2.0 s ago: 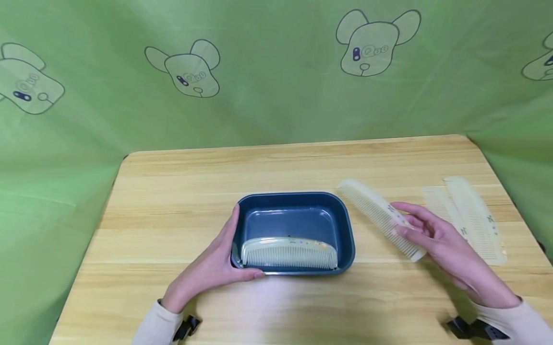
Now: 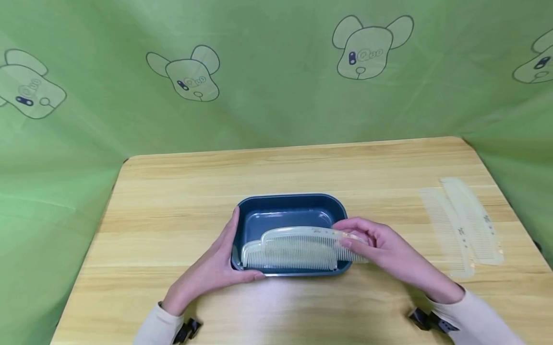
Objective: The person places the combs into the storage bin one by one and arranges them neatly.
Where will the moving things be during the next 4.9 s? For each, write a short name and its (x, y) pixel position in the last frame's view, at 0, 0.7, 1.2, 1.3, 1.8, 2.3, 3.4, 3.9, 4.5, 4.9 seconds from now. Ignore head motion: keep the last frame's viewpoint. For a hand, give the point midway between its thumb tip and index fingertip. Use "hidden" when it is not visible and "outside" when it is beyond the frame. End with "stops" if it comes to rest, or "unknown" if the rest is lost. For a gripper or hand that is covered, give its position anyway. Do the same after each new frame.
pale translucent comb: (313, 243) (295, 251) (292, 252) stops
right hand: (350, 233) (327, 236) (322, 238) (321, 239) (317, 243) (313, 242) (355, 220) (382, 216) (418, 215) (440, 216)

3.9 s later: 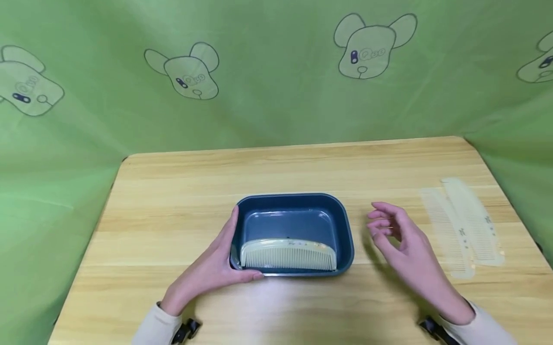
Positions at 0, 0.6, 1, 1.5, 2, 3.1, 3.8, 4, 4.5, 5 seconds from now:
pale translucent comb: (450, 230) (450, 230) (450, 230) (450, 230) (450, 230) (427, 228) (421, 227) (420, 227) (403, 223) (388, 221)
right hand: (383, 217) (419, 216) (441, 217) (444, 222) (450, 226) (440, 230) (439, 224) (439, 225) (428, 222) (414, 224)

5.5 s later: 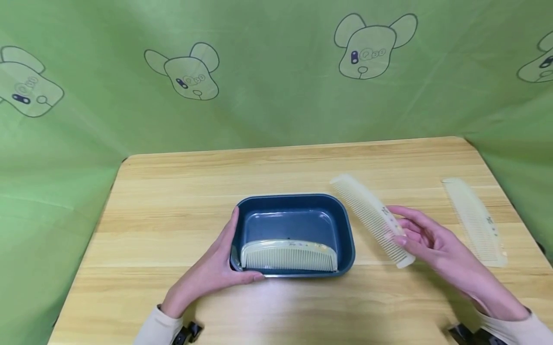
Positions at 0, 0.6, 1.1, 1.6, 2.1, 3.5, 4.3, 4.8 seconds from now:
pale translucent comb: (374, 218) (342, 226) (324, 236) (307, 243) (299, 246) (290, 255) stops
right hand: (405, 221) (380, 226) (361, 233) (343, 236) (333, 236) (320, 243) (316, 243) (317, 235)

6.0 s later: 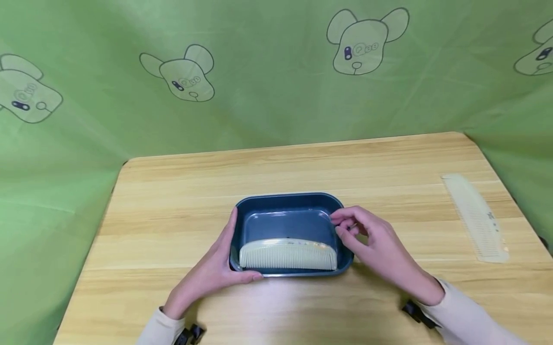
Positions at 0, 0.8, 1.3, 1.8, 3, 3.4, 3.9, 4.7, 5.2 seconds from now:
pale translucent comb: (477, 217) (477, 217) (477, 217) (477, 217) (477, 217) (473, 209) (476, 210) (455, 214) (446, 216)
right hand: (347, 223) (388, 213) (417, 209) (437, 208) (480, 208) (480, 210) (489, 214) (474, 213) (459, 212)

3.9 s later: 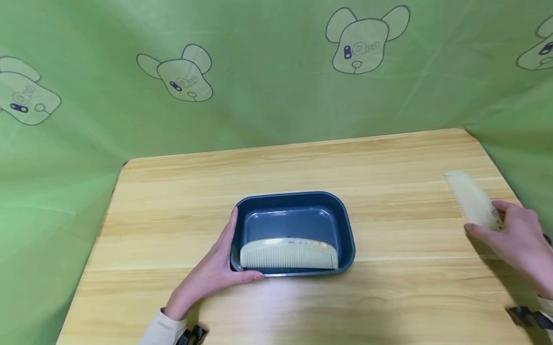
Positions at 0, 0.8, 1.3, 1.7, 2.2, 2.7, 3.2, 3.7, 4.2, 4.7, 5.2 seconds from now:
pale translucent comb: (479, 211) (457, 216) (448, 217) (435, 220) (416, 219) (400, 220) (393, 219) (378, 214) (355, 220) (334, 227) (318, 232)
right hand: (492, 214) (476, 213) (461, 212) (451, 214) (438, 213) (424, 213) (417, 212) (406, 207) (387, 215) (369, 222) (354, 226)

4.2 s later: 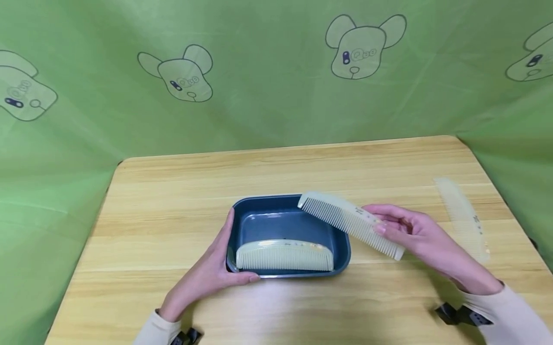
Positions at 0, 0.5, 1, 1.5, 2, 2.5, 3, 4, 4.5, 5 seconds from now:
pale translucent comb: (352, 221) (332, 228) (316, 233) (305, 237) (294, 243) (290, 249) (285, 255) stops
right hand: (383, 217) (365, 224) (350, 228) (338, 229) (326, 231) (319, 236) (315, 240) (313, 240) (321, 230) (337, 222)

